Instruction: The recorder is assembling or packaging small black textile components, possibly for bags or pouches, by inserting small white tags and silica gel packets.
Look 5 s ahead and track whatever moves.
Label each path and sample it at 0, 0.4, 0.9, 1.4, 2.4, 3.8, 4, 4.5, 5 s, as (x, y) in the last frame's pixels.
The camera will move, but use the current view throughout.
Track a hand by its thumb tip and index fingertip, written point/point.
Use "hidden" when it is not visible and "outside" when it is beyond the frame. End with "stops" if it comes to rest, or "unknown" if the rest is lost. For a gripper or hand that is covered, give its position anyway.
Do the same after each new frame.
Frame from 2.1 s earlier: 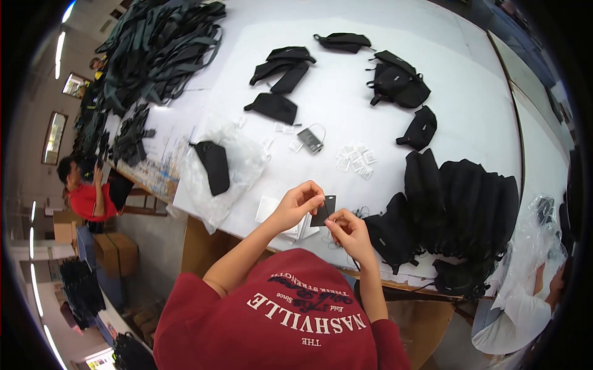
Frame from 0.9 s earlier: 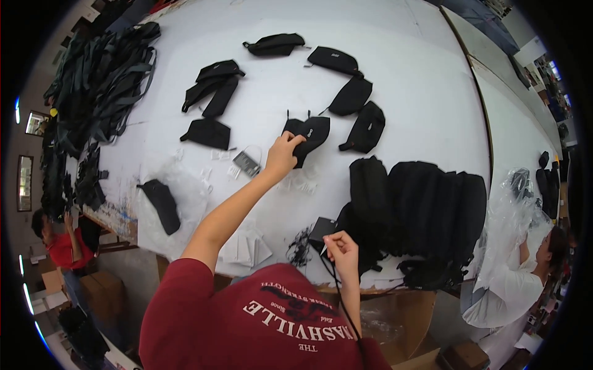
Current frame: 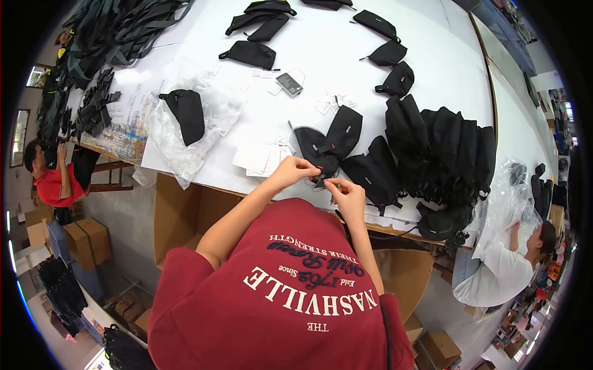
black zippered pouch: (314, 148) (318, 161) (315, 161) (303, 169) hidden (302, 178) (299, 183) (296, 166) (286, 182)
black and white hang tag: (332, 173) (320, 181) (321, 164) (317, 184) (328, 193) hidden hidden (350, 155) (391, 156)
left hand: (315, 173)/(312, 176) (317, 180)/(318, 178) (308, 166)/(307, 165) (318, 162)/(318, 162) (334, 183)/(332, 185) (303, 183)/(306, 172) (300, 184)/(300, 177) (297, 168)/(287, 159) (287, 180)/(280, 170)
right hand: (327, 184)/(327, 184) (326, 185)/(327, 183) (324, 173)/(325, 172) (338, 166)/(336, 154) (333, 163)/(328, 159) (332, 174)/(333, 174) (334, 170)/(328, 170) (343, 168)/(337, 172) (407, 166)/(391, 156)

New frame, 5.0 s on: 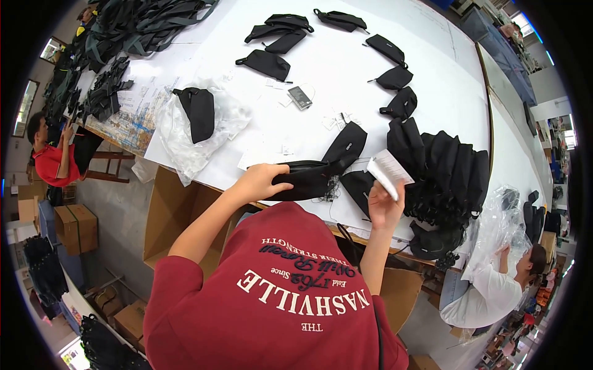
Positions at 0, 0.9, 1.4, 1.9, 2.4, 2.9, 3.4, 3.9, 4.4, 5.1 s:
black zippered pouch: (298, 180) (310, 198) (316, 206) (311, 194) (310, 200) (313, 150) (319, 146) (320, 153) (329, 180) (304, 144)
black and white hang tag: (390, 172) (359, 170) hidden hidden hidden hidden hidden hidden hidden hidden
left hand: (290, 187)/(284, 177) (297, 203)/(295, 193) (311, 205)/(312, 194) (289, 147)/(286, 138) (313, 178)/(311, 174) (309, 149)/(317, 143) (322, 152)/(323, 135) (324, 155)/(326, 140) (336, 173)/(340, 160) (306, 126)/(314, 127)
right hand: (404, 183)/(390, 172) (369, 160)/(361, 172) (322, 188)/(322, 191) (319, 191)/(323, 193) (319, 201)/(323, 193) (338, 174)/(346, 164) (360, 179)/(359, 174) (345, 193)/(341, 172) (365, 151)/(371, 150) (321, 207)/(326, 201)

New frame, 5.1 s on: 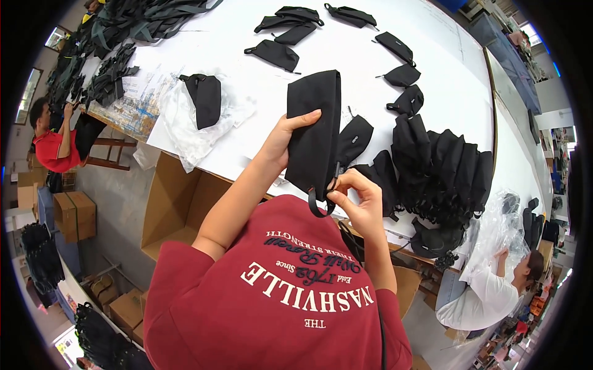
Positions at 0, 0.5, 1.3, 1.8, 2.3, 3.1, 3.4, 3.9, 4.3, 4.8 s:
black zippered pouch: (313, 132) (317, 142) (303, 128) (302, 127) (326, 147) (391, 177) stops
black and white hang tag: hidden hidden hidden hidden hidden (276, 159) (276, 159) (266, 160) (295, 155) (306, 172)
left hand: (316, 113)/(324, 116) (323, 126)/(325, 124) (290, 117)/(303, 118) (289, 114)/(302, 115) (302, 141)/(295, 104) (276, 148)/(264, 127) (265, 154)/(250, 132) (257, 152)/(252, 147) (302, 153)/(295, 141) (314, 170)/(311, 166)
right hand: (328, 195)/(334, 190) (376, 137)/(387, 113) (307, 190)/(305, 158) (306, 179)/(301, 159) (345, 166)/(367, 135) (398, 187)/(403, 180) (323, 170)/(328, 167) (330, 165)/(333, 167) (335, 167)/(335, 167) (325, 172)/(329, 172)

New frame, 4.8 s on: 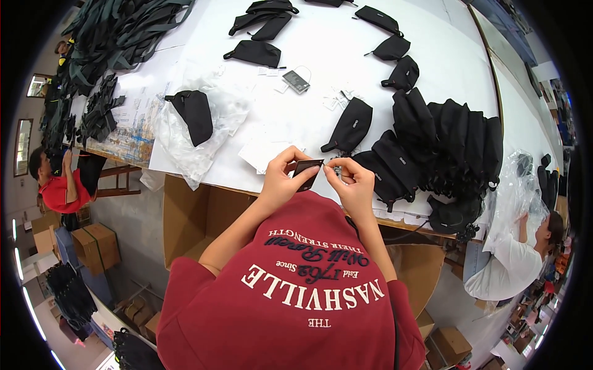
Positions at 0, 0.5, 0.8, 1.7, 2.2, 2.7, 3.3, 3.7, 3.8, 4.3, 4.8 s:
black zippered pouch: (351, 125) (351, 125) (351, 125) (352, 124) (348, 148) (346, 148) (343, 154) (342, 154) (342, 155) (348, 164) (340, 169)
black and white hang tag: (307, 173) (308, 173) (313, 194) (332, 177) (335, 171) (337, 167) (343, 184) (343, 188) (343, 189) (351, 195) (354, 205)
black tag string: (326, 166) (328, 168) (328, 178) hidden hidden (352, 156) (350, 171) (347, 168) (347, 169) (353, 171) (359, 167)
left hand: (315, 170)/(311, 166) (316, 176)/(315, 171) (320, 174)/(323, 177) (330, 150)/(322, 144) (334, 161)/(337, 163) (317, 149)/(317, 147) (342, 166)/(340, 170) (342, 169)/(339, 173) (342, 170)/(339, 174) (351, 172)/(346, 184) (357, 168)/(354, 175)
right hand: (326, 169)/(331, 168) (327, 171)/(331, 170) (331, 181)/(336, 181) (335, 188)/(335, 189) (344, 166)/(343, 167) (354, 163)/(354, 158) (359, 161)/(359, 165) (351, 163)/(352, 172) (351, 164)/(352, 173) (356, 168)/(357, 175) (362, 167)/(363, 176)

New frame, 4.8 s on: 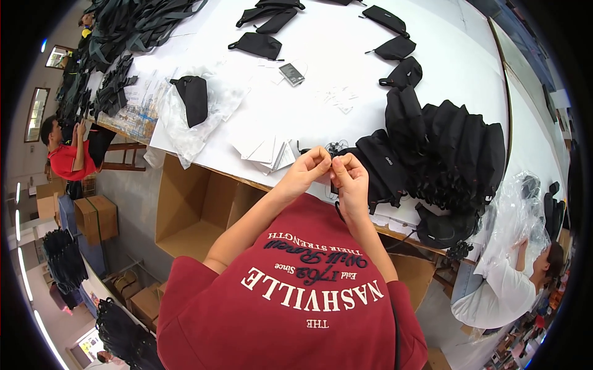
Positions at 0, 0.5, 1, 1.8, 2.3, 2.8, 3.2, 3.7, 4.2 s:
black zippered pouch: (310, 157) (308, 163) (307, 167) (300, 186) (264, 183) (272, 154) (295, 132) (308, 121) (289, 110)
black and white hang tag: (326, 198) (331, 207) (335, 215) (292, 237) hidden hidden hidden hidden hidden
white silica gel packet: hidden hidden hidden hidden hidden hidden (349, 115) (321, 109) (288, 116)
left hand: (329, 160)/(327, 167) (326, 160)/(325, 166) (318, 219)/(312, 215) (290, 184)/(295, 169) (258, 190)/(263, 186) (262, 171)/(265, 163) (284, 155)/(281, 148) (295, 143)/(300, 134) (277, 130)/(280, 121)
right hand: (335, 159)/(336, 169) (335, 156)/(336, 166) (307, 181)/(321, 171) (304, 190)/(316, 194) (274, 180)/(284, 182) (280, 145)/(288, 154) (349, 119)/(357, 114) (321, 113)/(327, 109) (320, 144)/(324, 129)

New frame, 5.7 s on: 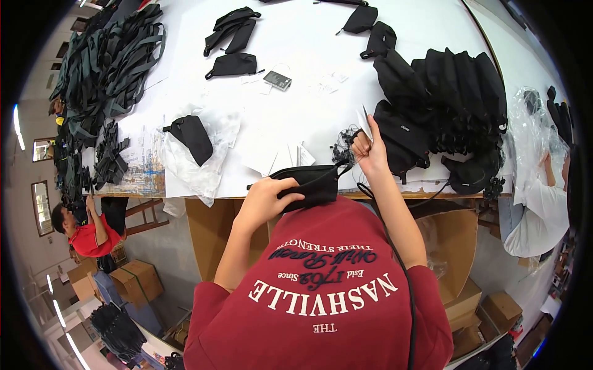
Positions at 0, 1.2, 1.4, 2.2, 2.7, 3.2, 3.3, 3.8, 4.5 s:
black zippered pouch: (309, 186) (306, 140) (303, 133) (324, 156) (285, 125) (318, 138) (316, 148) (400, 125) (405, 124)
left hand: (300, 196)/(295, 189) (308, 149)/(307, 135) (304, 137)/(305, 126) (322, 151)/(332, 142) (276, 117)/(291, 116) (288, 151)/(260, 120) (292, 162)/(273, 129) (324, 167)/(323, 161) (332, 148)/(330, 145)
right hand: (371, 117)/(364, 130) (328, 157)/(336, 150) (333, 152)/(340, 156) (345, 116)/(351, 113) (325, 172)/(328, 163) (347, 157)/(348, 120) (350, 157)/(351, 125) (423, 157)/(417, 143) (368, 160)/(362, 162)

